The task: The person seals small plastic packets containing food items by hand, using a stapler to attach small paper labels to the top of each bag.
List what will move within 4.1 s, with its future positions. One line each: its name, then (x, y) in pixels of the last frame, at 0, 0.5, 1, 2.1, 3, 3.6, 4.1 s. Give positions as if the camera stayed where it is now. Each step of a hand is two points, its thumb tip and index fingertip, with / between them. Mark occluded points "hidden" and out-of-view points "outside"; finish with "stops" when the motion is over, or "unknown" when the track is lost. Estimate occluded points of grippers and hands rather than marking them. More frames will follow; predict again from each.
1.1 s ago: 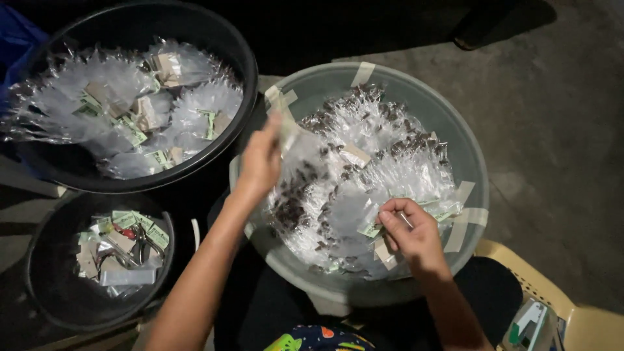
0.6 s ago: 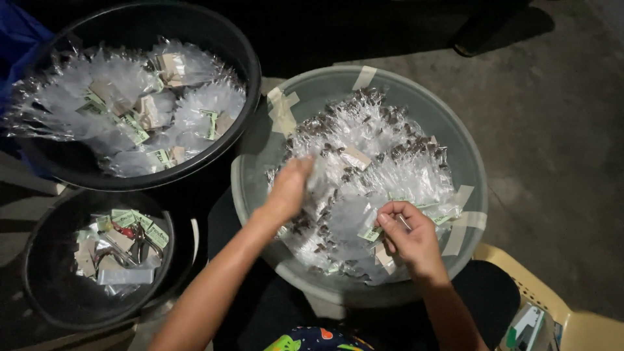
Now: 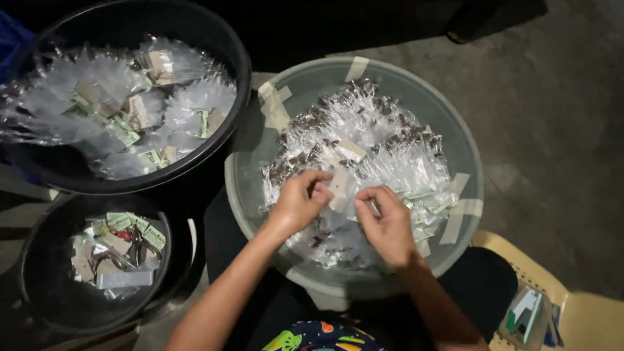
bunch of clear packets with green labels: (346, 229) (354, 229) (372, 228) (389, 219) (363, 220) (361, 217) (353, 218)
clear packet bundle with cardboard label: (351, 146) (351, 146) (351, 146) (354, 150) (366, 174) hidden hidden
left hand: (329, 196)/(333, 179) (350, 202)/(362, 193) (355, 196)/(355, 196) (353, 146)/(358, 141) (361, 187)/(370, 179) (358, 187)/(355, 186) (354, 184)/(350, 182)
right hand: (356, 202)/(356, 201) (364, 199)/(363, 198) (376, 225)/(380, 212) (412, 233)/(420, 236) (371, 186)/(373, 186) (360, 186)/(355, 177) (355, 186)/(355, 179)

